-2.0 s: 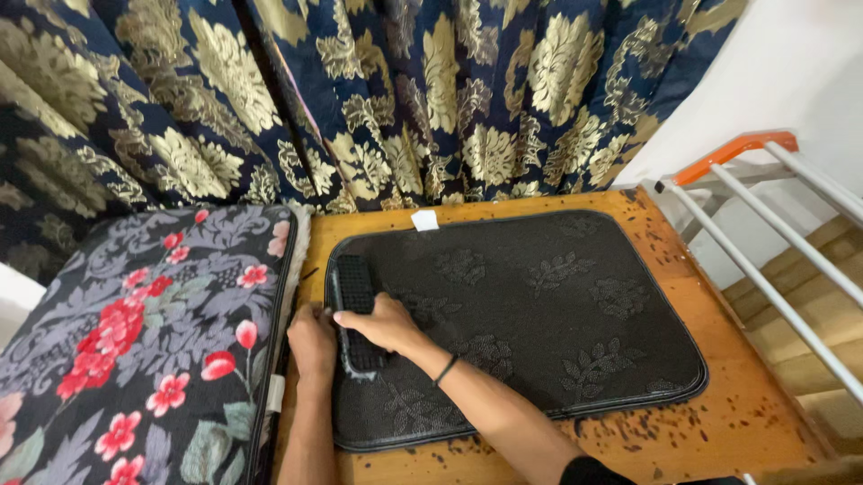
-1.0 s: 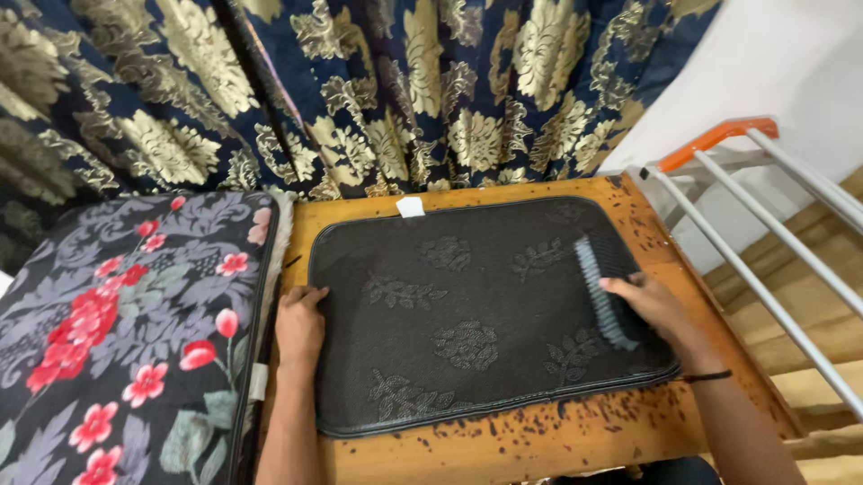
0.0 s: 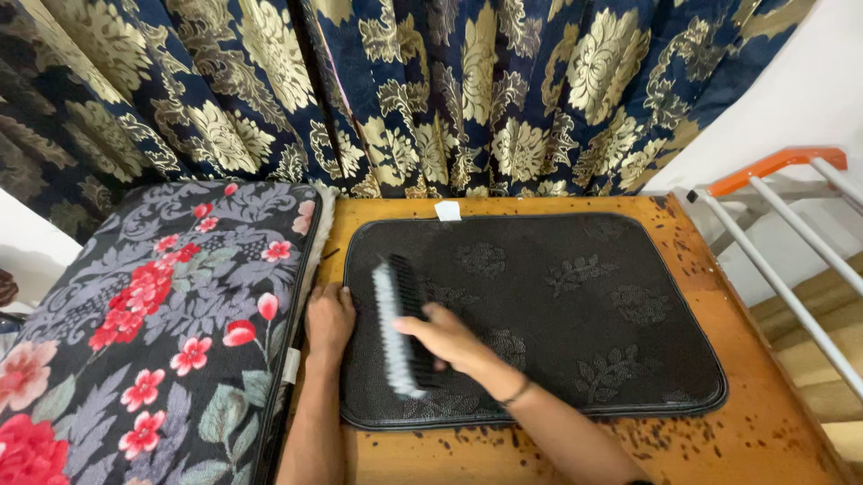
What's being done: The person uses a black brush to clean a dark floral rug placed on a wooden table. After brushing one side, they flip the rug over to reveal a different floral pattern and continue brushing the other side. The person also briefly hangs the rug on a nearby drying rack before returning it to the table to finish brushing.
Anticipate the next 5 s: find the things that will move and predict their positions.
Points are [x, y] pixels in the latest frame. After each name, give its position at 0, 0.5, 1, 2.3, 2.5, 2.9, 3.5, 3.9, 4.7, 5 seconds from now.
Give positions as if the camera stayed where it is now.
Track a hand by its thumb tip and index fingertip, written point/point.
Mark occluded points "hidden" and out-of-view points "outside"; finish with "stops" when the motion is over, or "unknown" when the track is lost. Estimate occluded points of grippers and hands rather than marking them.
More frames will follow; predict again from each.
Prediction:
black scrub brush: [403, 326] [367, 332] [441, 333] [701, 332] [596, 325] [371, 384] [413, 385] [521, 383] [738, 370] [607, 345]
left hand: [343, 287]/[338, 284] [339, 289]/[336, 283] [342, 287]/[336, 285] [341, 284]/[335, 278] [355, 288]/[348, 274] [365, 300]/[363, 277] [361, 296]/[360, 279] stops
right hand: [398, 325]/[406, 332] [351, 331]/[382, 336] [426, 334]/[447, 334] [685, 326]/[700, 342] [588, 325]/[619, 316] [360, 393]/[381, 382] [396, 396]/[434, 376] [513, 399]/[526, 379] [730, 371]/[741, 370] [613, 358]/[631, 341]

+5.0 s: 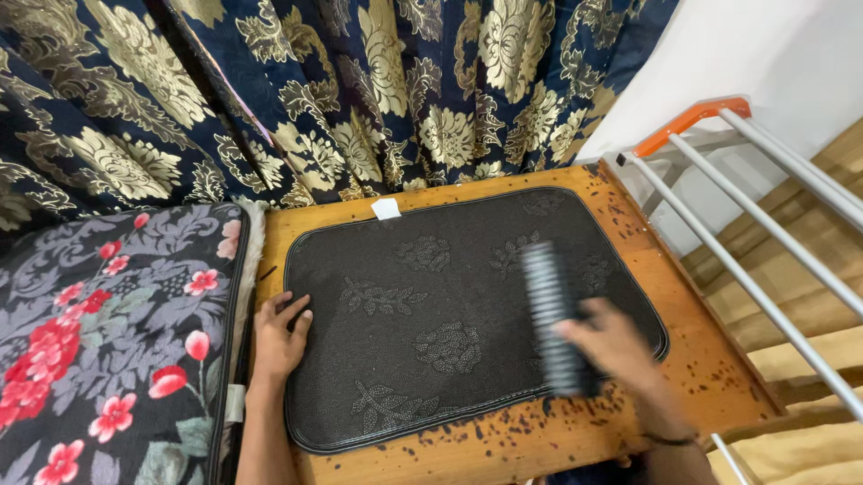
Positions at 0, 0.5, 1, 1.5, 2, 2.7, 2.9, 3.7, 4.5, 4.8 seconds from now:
black scrub brush: [558, 318] [307, 408] [370, 385] [519, 351] [662, 321] [351, 364] [316, 370] [404, 344] [598, 299] [643, 291]
left hand: [307, 315]/[306, 299] [310, 317]/[305, 300] [309, 316]/[310, 302] [328, 320]/[317, 307] [327, 318]/[315, 305] [293, 307]/[294, 294] [288, 316]/[287, 297] [320, 315]/[312, 297] stops
right hand: [564, 331]/[581, 310] [292, 430]/[334, 403] [355, 399]/[385, 381] [512, 360]/[529, 345] [654, 324]/[680, 326] [351, 372]/[369, 361] [298, 377]/[337, 362] [388, 356]/[411, 340] [594, 301]/[619, 290] [639, 295]/[649, 293]

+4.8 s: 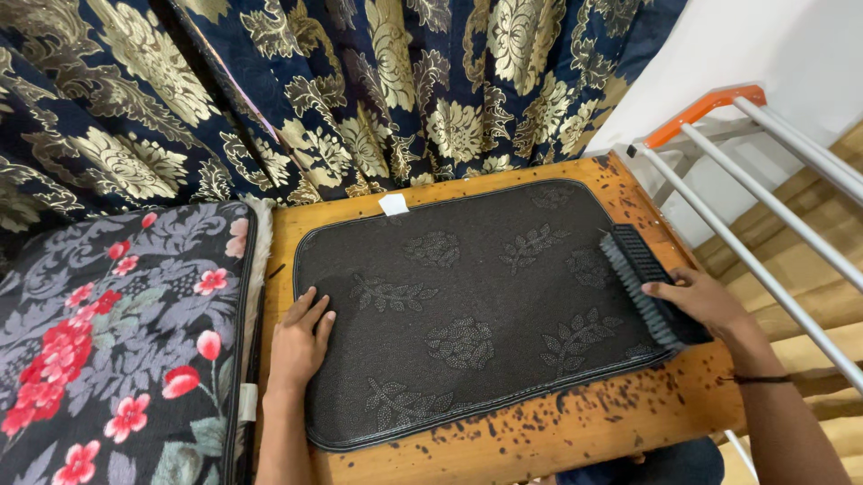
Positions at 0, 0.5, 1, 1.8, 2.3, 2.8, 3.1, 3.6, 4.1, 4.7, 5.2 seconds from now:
black scrub brush: [653, 286] [488, 289] [339, 327] [506, 283] [633, 253] [444, 264] [334, 303] [381, 285] [522, 256] [602, 223] [329, 282]
left hand: [331, 314]/[324, 298] [323, 307]/[323, 295] [276, 315]/[303, 284] [292, 313]/[303, 287] [300, 305]/[304, 285] [315, 312]/[291, 283] [309, 312]/[273, 286] [313, 306]/[287, 286] [351, 317]/[312, 288] [348, 309]/[325, 293] [321, 313]/[314, 298]
right hand: [648, 289]/[658, 287] [492, 296]/[500, 283] [325, 332]/[364, 318] [500, 281]/[513, 288] [624, 249]/[642, 269] [437, 270]/[460, 261] [323, 313]/[355, 304] [370, 293]/[392, 291] [513, 255]/[537, 257] [597, 223]/[613, 236] [323, 293]/[346, 285]

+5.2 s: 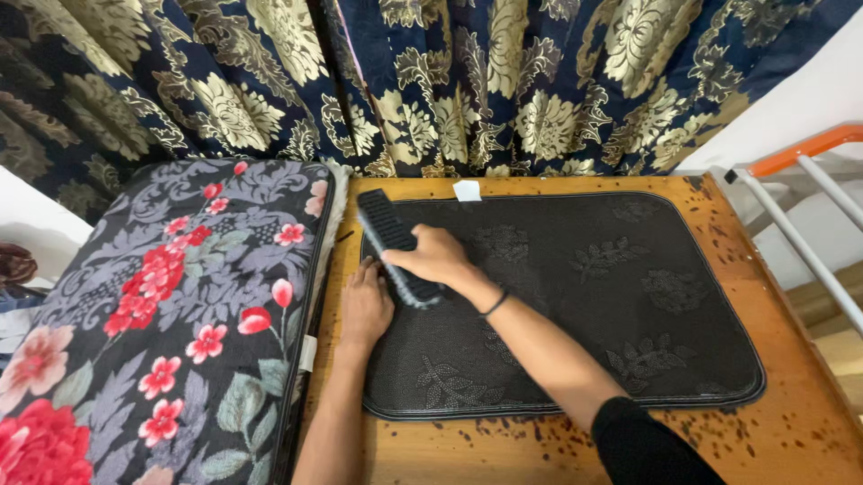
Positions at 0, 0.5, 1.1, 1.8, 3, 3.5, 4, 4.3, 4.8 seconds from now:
black scrub brush: [396, 248] [438, 236] [568, 226] [710, 243] [838, 335] stops
dark brown floral rug: [552, 300] [552, 300] [552, 300] [552, 300] [552, 300] [552, 300] [540, 297] [540, 289] [611, 167]
left hand: [380, 277]/[375, 261] [381, 276]/[375, 262] [377, 276]/[374, 261] [378, 275]/[375, 261] [381, 270]/[375, 254] [497, 212]/[495, 210] [356, 217]/[344, 217] [355, 213]/[345, 223] [271, 111]/[281, 120]
right hand: [388, 257]/[408, 255] [427, 240]/[449, 244] [554, 225]/[569, 235] [695, 239]/[716, 259] [742, 342]/[771, 328] [634, 409]/[597, 408] [689, 226]/[696, 240] [668, 210]/[684, 215] outside

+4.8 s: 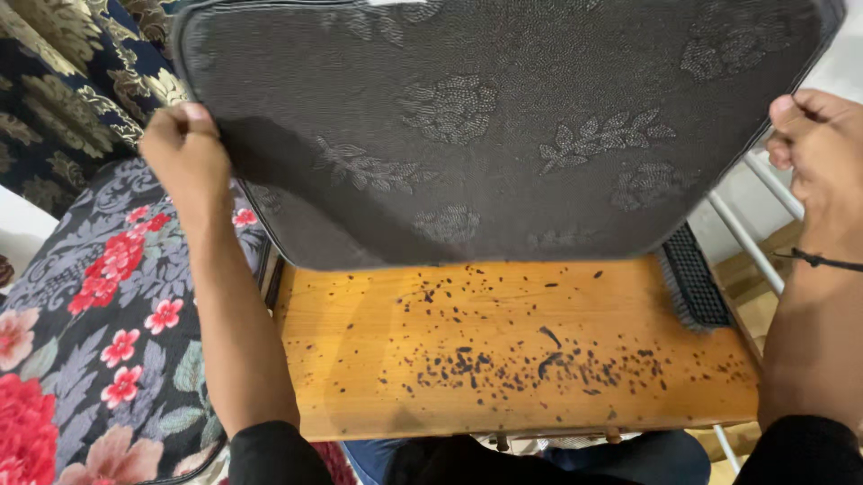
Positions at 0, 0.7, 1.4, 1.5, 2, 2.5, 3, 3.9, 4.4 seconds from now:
dark brown floral rug: [492, 135] [487, 220] [479, 249] [471, 195] [476, 188] [488, 182] [485, 170] [589, 141] [814, 181]
left hand: [194, 104]/[206, 112] [162, 225]/[244, 263] [239, 219]/[241, 213] [226, 193]/[227, 183] [236, 187]/[237, 179] [241, 184]/[240, 178] [238, 179]/[234, 170] [337, 73]/[219, 57] outside
right hand: [771, 107]/[767, 110] [820, 206]/[735, 245] [721, 189]/[719, 164] [732, 161]/[730, 144] [730, 150]/[727, 140] [737, 152]/[733, 144] [736, 135]/[731, 125] outside unknown

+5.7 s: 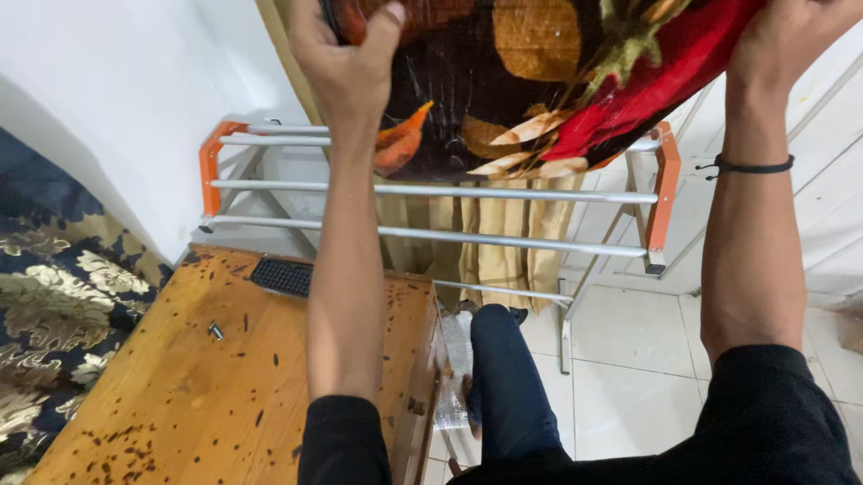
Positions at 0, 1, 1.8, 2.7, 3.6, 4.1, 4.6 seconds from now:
dark brown floral rug: [539, 40] [548, 92] [550, 96] [547, 106] [531, 124] [540, 132] [533, 152]
left hand: outside [419, 59]/[395, 13] [464, 147]/[434, 110] [450, 100]/[425, 74] [441, 100]/[413, 88] [455, 107]/[442, 101] [460, 139]/[439, 125]
right hand: outside [703, 43]/[719, 78] [700, 22]/[688, 65] [633, 63]/[612, 53] [610, 110]/[593, 88] [650, 104]/[632, 92] [604, 176]/[601, 112]

